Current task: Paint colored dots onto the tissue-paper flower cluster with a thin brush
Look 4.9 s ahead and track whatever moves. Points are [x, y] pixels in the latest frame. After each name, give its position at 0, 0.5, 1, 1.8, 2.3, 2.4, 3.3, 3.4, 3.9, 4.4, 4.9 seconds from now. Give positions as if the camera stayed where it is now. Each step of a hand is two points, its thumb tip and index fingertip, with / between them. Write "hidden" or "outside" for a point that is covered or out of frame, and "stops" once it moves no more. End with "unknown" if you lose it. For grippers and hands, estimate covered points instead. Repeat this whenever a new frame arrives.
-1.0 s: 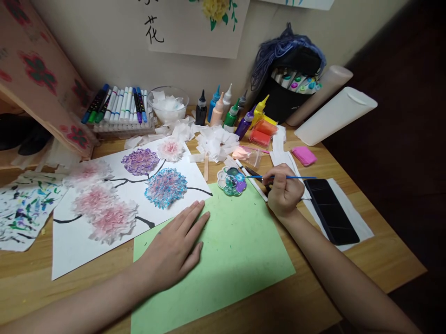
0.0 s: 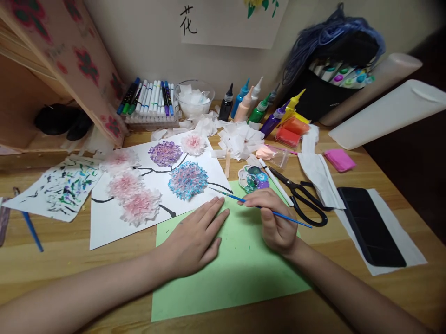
thin blue paintbrush: [262, 207] [245, 208] [246, 208] [255, 207] [317, 184] [310, 181] [300, 182] [300, 183] [299, 182] [295, 183] [300, 173]
small flower-shaped paint palette: [254, 180] [254, 180] [254, 180] [254, 180] [254, 180] [254, 180] [256, 175] [257, 175] [252, 173] [246, 174] [242, 174]
right hand: [260, 210]/[245, 207] [243, 209]/[229, 206] [244, 211]/[230, 207] [256, 210]/[239, 207] [316, 179]/[293, 186] [312, 177]/[292, 183] [306, 177]/[289, 188] [305, 178]/[289, 188] [303, 178]/[284, 186] [298, 178]/[278, 184] [313, 166]/[290, 172]

